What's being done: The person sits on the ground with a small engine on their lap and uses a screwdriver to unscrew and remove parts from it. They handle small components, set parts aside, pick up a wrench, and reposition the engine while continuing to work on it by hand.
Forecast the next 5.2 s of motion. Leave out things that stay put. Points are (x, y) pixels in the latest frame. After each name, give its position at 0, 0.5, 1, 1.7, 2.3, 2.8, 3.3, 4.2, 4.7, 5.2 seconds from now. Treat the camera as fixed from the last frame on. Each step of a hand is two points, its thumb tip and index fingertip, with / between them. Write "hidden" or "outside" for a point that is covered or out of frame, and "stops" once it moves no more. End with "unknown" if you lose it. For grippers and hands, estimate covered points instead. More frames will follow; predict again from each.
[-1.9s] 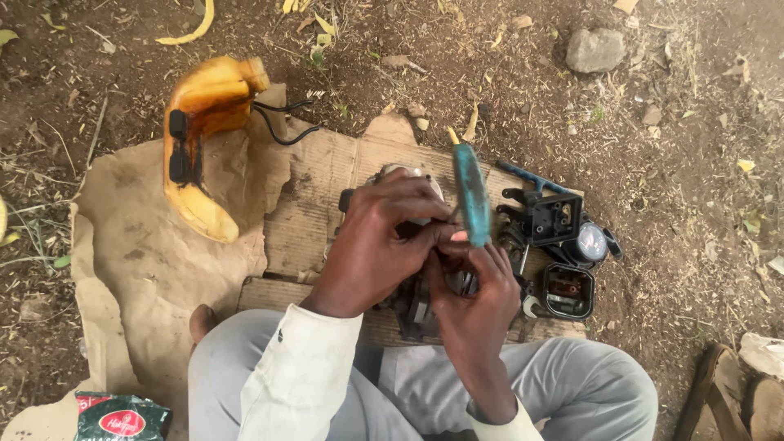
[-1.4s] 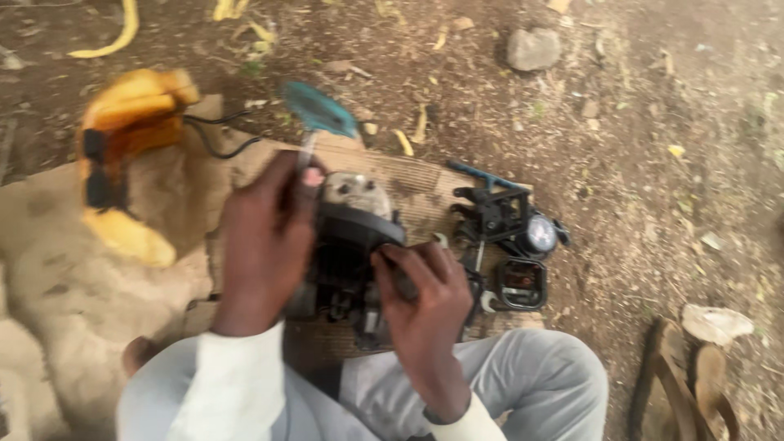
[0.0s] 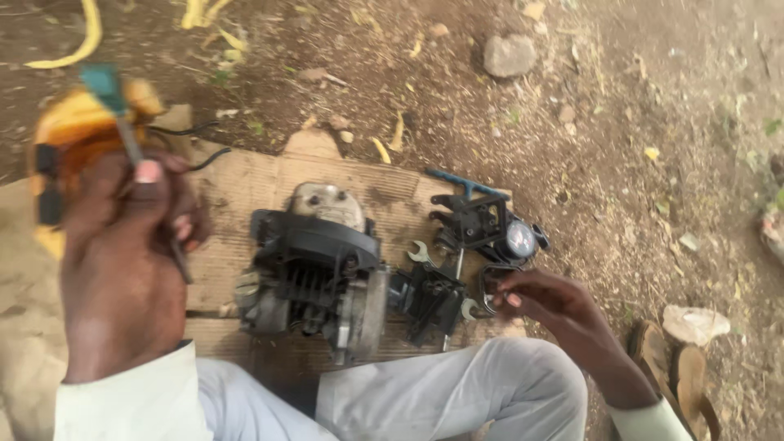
teal T-handle screwdriver: (120, 123) (285, 150) (348, 170) (352, 176) (351, 175) (362, 183) (379, 163) (382, 203) (375, 222) (345, 203)
left hand: (146, 172)/(172, 181) (292, 186)/(285, 174) (335, 220)/(318, 180) (325, 208)/(318, 180) (319, 198)/(322, 180) (345, 224)/(337, 190) (338, 232)/(331, 202) (340, 240)/(354, 201) (342, 240)/(355, 200) (331, 242)/(347, 200)
right hand: (516, 301)/(500, 290) (409, 273)/(400, 255) (347, 251)/(338, 241) (344, 250)/(338, 239) (362, 254)/(357, 239) (365, 267)/(355, 246) (371, 155)/(367, 132) (385, 181)/(390, 153) (386, 213)/(382, 192) (359, 188)/(345, 201)

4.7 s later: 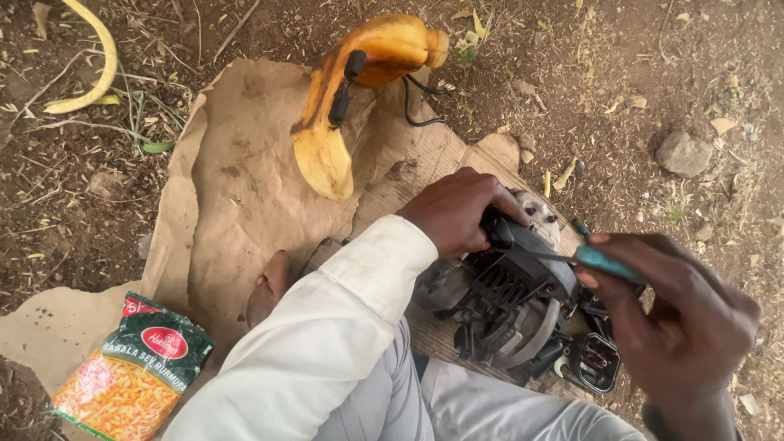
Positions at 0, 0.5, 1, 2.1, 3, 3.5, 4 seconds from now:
teal T-handle screwdriver: (582, 260) (594, 236) (593, 194) (586, 234) (564, 221) (581, 212) (608, 207)
right hand: (599, 257)/(609, 239) (624, 232)/(593, 234) (623, 202)/(630, 179) (614, 233)/(578, 187) (599, 205)/(592, 177) (609, 213)/(573, 170) (615, 191)/(613, 182)

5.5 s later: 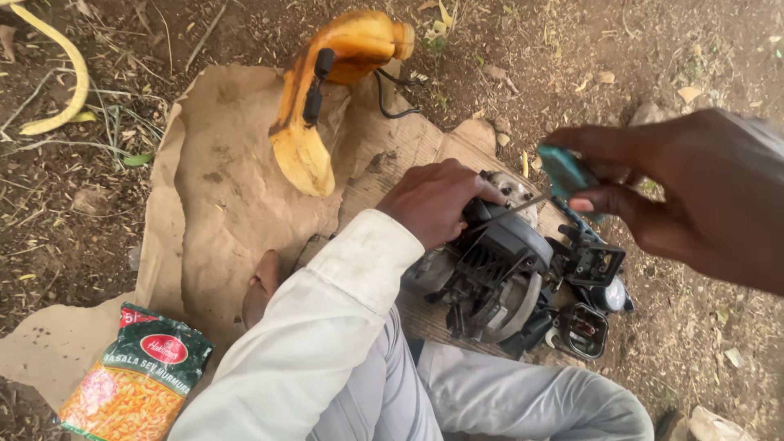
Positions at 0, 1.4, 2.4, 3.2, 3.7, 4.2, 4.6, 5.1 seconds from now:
right hand: (590, 196)/(544, 145) (555, 208)/(535, 163) (593, 220)/(531, 148) (599, 197)/(554, 140) (546, 148)/(527, 154) (589, 201)/(545, 145) (564, 143)/(546, 139) (611, 201)/(543, 154)

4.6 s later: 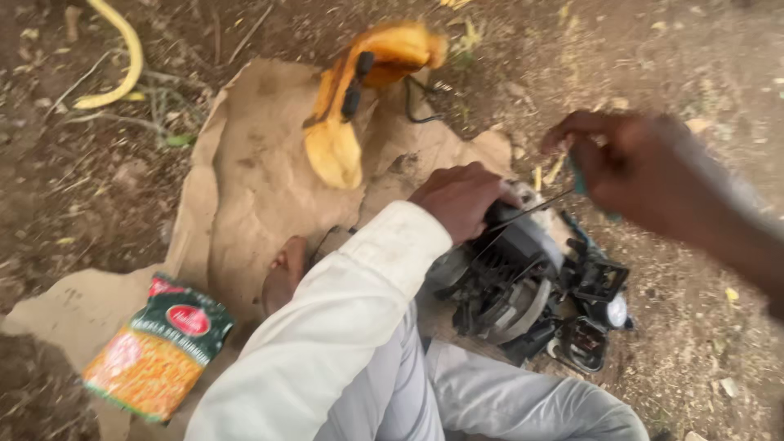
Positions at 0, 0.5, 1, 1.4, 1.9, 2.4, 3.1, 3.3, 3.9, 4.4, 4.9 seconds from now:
teal T-handle screwdriver: (576, 186) (580, 197) (566, 181) (562, 183) (577, 191) (544, 185) (547, 188) (551, 190) (525, 170) (522, 189) (536, 149)
left hand: (480, 227)/(515, 200) (478, 228)/(514, 204) (473, 227)/(510, 202) (471, 228)/(507, 202) (472, 247)/(508, 201) (450, 279)/(432, 211) (462, 267)/(443, 216) (465, 269)/(448, 214) (461, 266)/(444, 217) (456, 272)/(437, 225) (453, 259)/(430, 216)
right hand: (580, 158)/(561, 154) (620, 217)/(559, 167) (610, 200)/(554, 163) (555, 182)/(551, 153) (541, 173)/(517, 204) (532, 166)/(531, 170) (496, 197)/(479, 177) (523, 217)/(502, 175) (535, 157)/(535, 162) (509, 230)/(491, 233) (502, 150)/(507, 126)

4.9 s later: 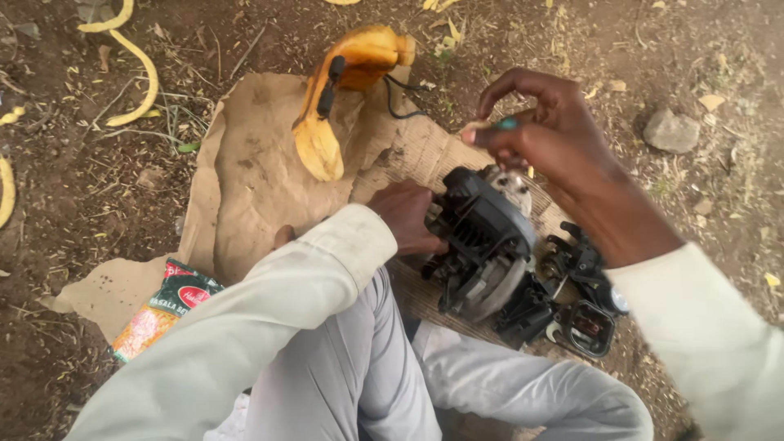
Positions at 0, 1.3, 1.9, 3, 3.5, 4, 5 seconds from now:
teal T-handle screwdriver: (502, 130) (502, 124) (569, 78) (597, 217) (578, 208) (585, 207) (558, 214)
left hand: (446, 247)/(425, 209) (457, 249)/(428, 215) (451, 249)/(422, 215) (451, 250)/(420, 219) (450, 249)/(421, 217) (449, 249)/(418, 215) (451, 249)/(438, 165)
right hand: (469, 133)/(473, 112) (479, 141)/(464, 124) (571, 34)/(536, 42) (600, 184)/(584, 185) (576, 183)/(547, 196) (579, 207)/(573, 177) (594, 209)/(596, 195)

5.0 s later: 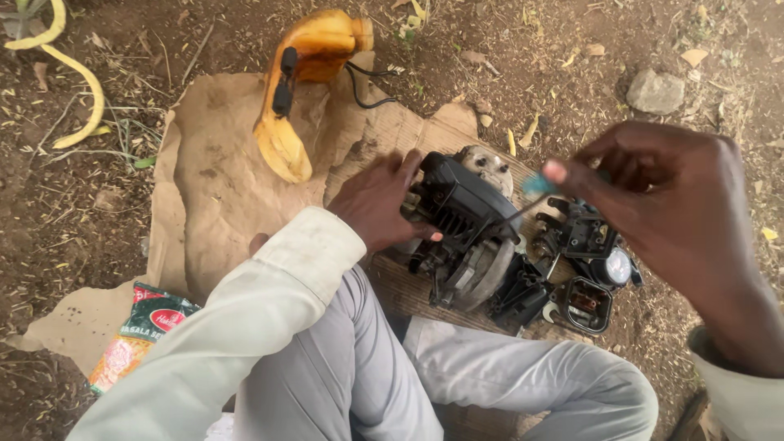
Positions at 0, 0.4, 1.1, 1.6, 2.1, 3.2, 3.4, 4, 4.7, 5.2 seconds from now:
teal T-handle screwdriver: (543, 191) (571, 188) (584, 189) (585, 185) (581, 191) (578, 194) (577, 197) (551, 201) (536, 196) (536, 192)
left hand: (437, 239)/(415, 153) (436, 245)/(468, 156) (448, 245)/(485, 163) (446, 245)/(484, 164) (446, 246)/(485, 165) (444, 250)/(481, 167) (447, 249)/(481, 165) (444, 251)/(475, 171) (436, 254)/(466, 170) (433, 258)/(467, 173)
right hand: (578, 183)/(580, 168) (588, 167)/(557, 145) (589, 184)/(578, 165) (596, 196)/(555, 145) (559, 159)/(545, 151) (612, 218)/(550, 166) (607, 208)/(552, 163) (524, 182)/(510, 180) (487, 210)/(472, 209) (519, 214)/(503, 219)

